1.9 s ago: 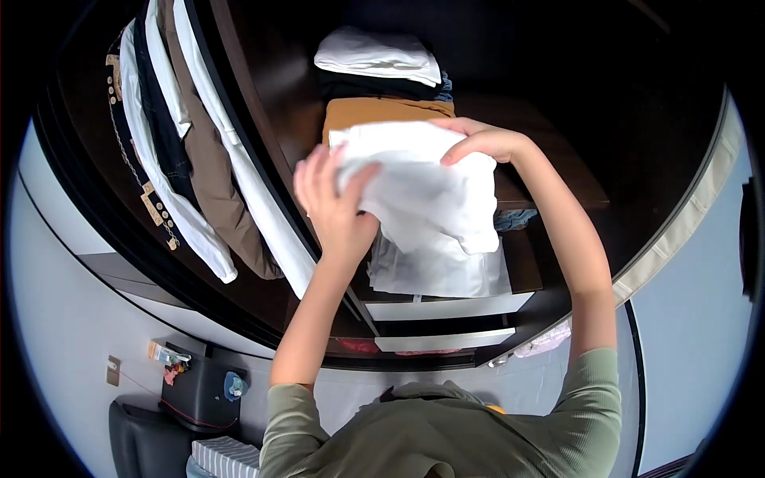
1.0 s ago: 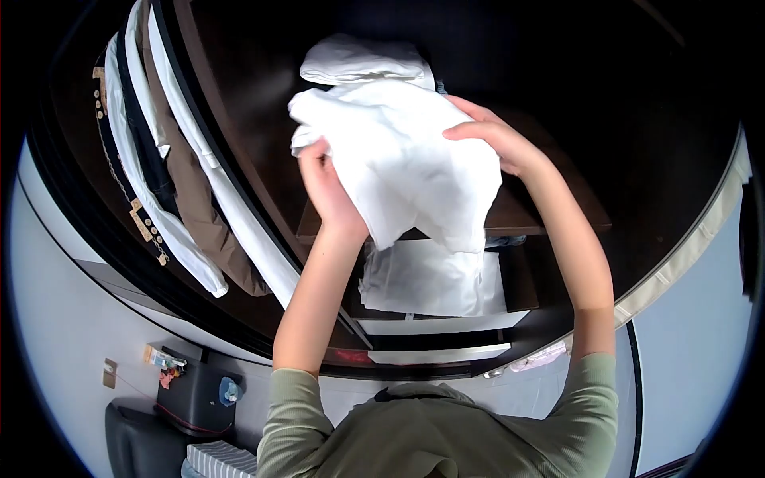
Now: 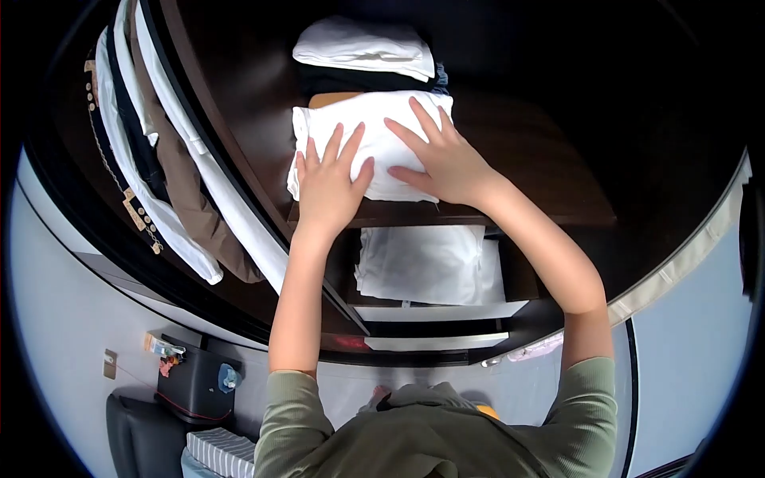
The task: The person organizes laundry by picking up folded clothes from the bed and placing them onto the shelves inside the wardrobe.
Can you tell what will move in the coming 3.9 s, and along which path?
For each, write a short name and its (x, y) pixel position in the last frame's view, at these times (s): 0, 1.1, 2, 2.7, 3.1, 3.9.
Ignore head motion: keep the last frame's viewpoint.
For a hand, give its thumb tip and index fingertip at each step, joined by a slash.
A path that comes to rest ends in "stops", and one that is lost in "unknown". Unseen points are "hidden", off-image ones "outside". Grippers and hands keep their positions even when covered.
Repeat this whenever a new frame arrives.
folded white shorts: (373, 143) (392, 156) stops
left hand: (370, 163)/(364, 128) (402, 378)/(420, 379) outside outside outside outside
right hand: (397, 171)/(392, 124) (429, 389)/(450, 364) outside outside outside outside

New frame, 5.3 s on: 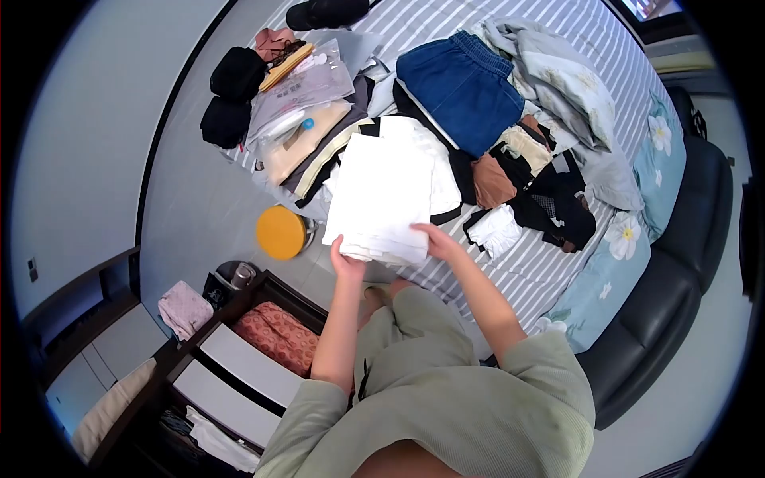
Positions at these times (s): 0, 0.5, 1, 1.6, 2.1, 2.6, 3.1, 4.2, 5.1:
folded white trousers: (382, 197) (360, 218) (329, 272) (263, 331) (218, 385) (234, 423) (212, 404) outside outside
left hand: (342, 234)/(350, 226) (339, 252)/(329, 240) (281, 316)/(278, 290) (227, 386)/(229, 361) (223, 425)/(210, 400) (224, 444)/(219, 427) (225, 430)/(223, 417) outside outside
right hand: (415, 225)/(404, 225) (386, 270)/(376, 249) (359, 231)/(356, 216) (289, 298)/(287, 292) (237, 387)/(233, 373) (201, 400)/(212, 409) (187, 394)/(191, 390) (178, 474)/(165, 471) outside

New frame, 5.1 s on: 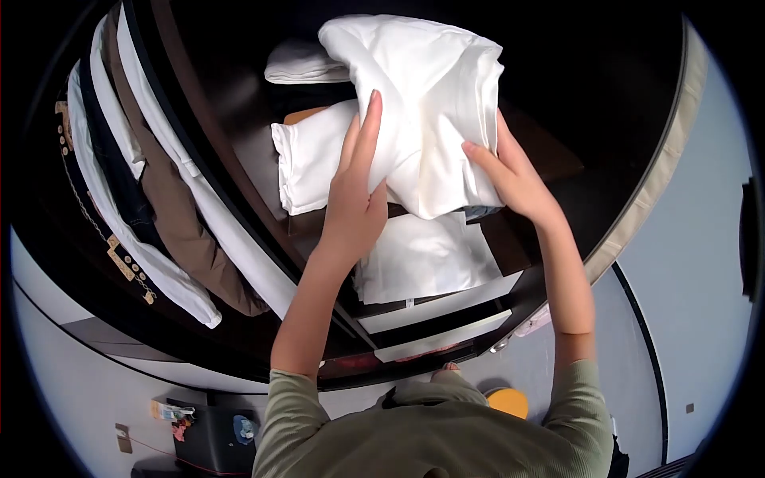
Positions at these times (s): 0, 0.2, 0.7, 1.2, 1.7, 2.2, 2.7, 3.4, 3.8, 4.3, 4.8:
folded white trousers: (424, 114) (410, 76) (360, 33) (330, 47) (335, 54) (333, 54) (333, 54) (333, 54) (333, 54) (333, 54) hidden
left hand: (375, 176)/(379, 98) (359, 120)/(394, 52) (326, 32)/(350, 18) (279, 48)/(287, 36) (287, 63)/(280, 56) (309, 104)/(306, 97) (365, 167)/(371, 155) (496, 272)/(505, 274) (569, 381)/(573, 385) outside outside
right hand: (468, 144)/(474, 93) (448, 93)/(450, 51) (379, 19)/(376, 7) (356, 32)/(351, 37) (374, 49)/(374, 53) (395, 83)/(398, 54) (411, 158)/(405, 128) (523, 307)/(530, 275) (570, 413)/(582, 394) outside outside

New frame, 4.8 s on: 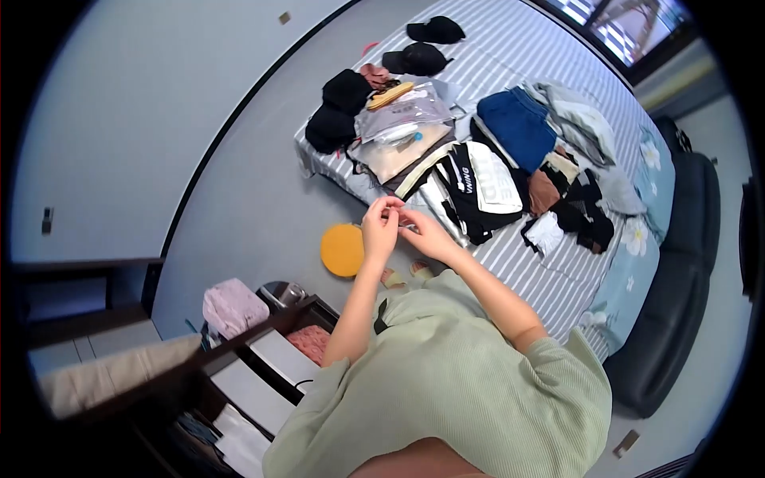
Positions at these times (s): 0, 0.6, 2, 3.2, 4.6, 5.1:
blue denim shorts: (516, 127) (516, 127) (516, 127) (502, 146) (313, 236) (220, 362)
left hand: (393, 209)/(398, 205) (415, 227)/(419, 225) (517, 158)/(516, 162) (505, 141)/(493, 134) (333, 316)/(310, 303) (269, 424)/(250, 418)
right hand: (400, 233)/(396, 215) (420, 238)/(420, 223) (528, 160)/(522, 168) (536, 150)/(517, 149) (374, 228)/(360, 207) (257, 339)/(237, 324)

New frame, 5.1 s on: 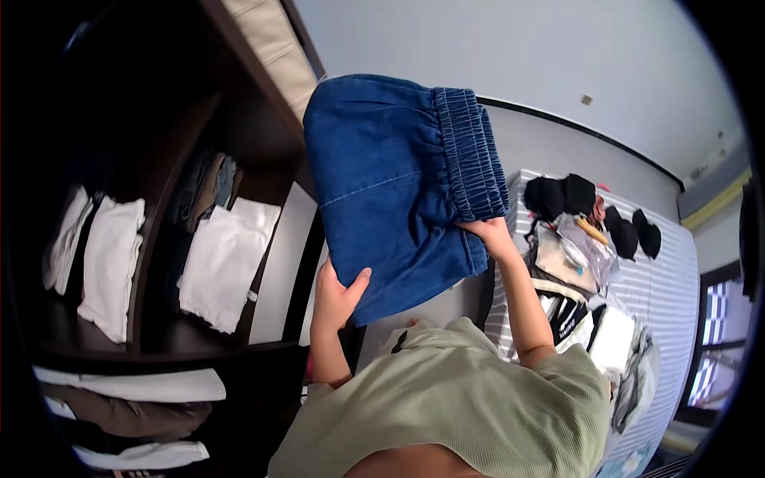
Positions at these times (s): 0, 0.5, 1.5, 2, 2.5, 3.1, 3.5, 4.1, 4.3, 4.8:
blue denim shorts: (400, 191) (276, 172) (151, 154) (151, 149) (147, 148) (156, 145) stops
left hand: (367, 269)/(357, 244) (271, 262)/(250, 243) (154, 174)/(109, 187) (166, 187)/(151, 160) (166, 181)/(148, 164) (216, 200)/(214, 187) (258, 199)/(256, 187) (327, 226)/(329, 214) (369, 230)/(375, 218) (502, 276)/(514, 266)
right hand: (458, 225)/(457, 199) (338, 167)/(326, 134) (189, 133)/(161, 106) (185, 147)/(156, 152) (172, 153)/(153, 141) (247, 155)/(227, 140) (300, 158)/(281, 135) (367, 218)/(362, 185) (405, 234)/(406, 201) (520, 299)/(535, 273)

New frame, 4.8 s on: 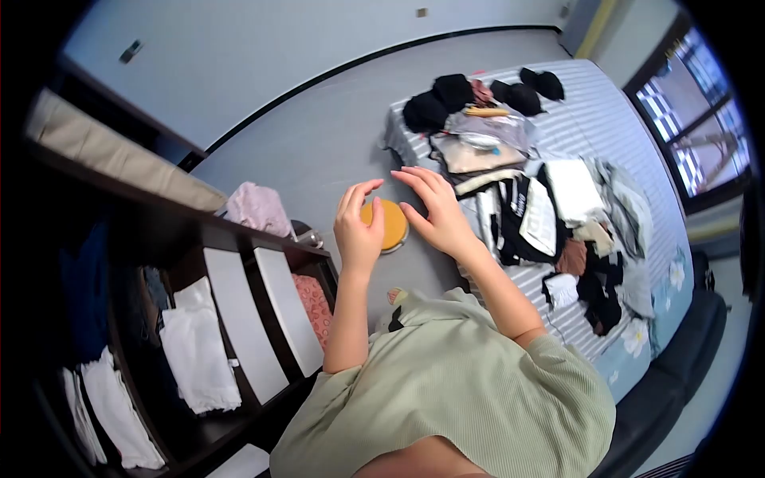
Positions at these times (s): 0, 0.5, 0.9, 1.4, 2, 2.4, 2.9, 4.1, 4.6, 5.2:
square folded white garment: (574, 189) (574, 189) (574, 189) (574, 189) (574, 189) (574, 187) (569, 191) (559, 231) (518, 205) (359, 194)
left hand: (376, 200)/(380, 184) (557, 221)/(561, 211) (583, 234)/(586, 227) (558, 220)/(560, 219) (562, 202)/(556, 204) (568, 193)/(564, 194) (570, 190)/(562, 181) (554, 245)/(542, 214) (518, 243)/(490, 204) (337, 272)/(328, 238)
right hand: (409, 207)/(402, 175) (561, 237)/(569, 214) (590, 247)/(598, 232) (574, 226)/(575, 223) (568, 214)/(559, 214) (577, 203)/(575, 209) (581, 220)/(573, 210) (589, 262)/(586, 246) (567, 231)/(557, 211) (427, 223)/(413, 202)

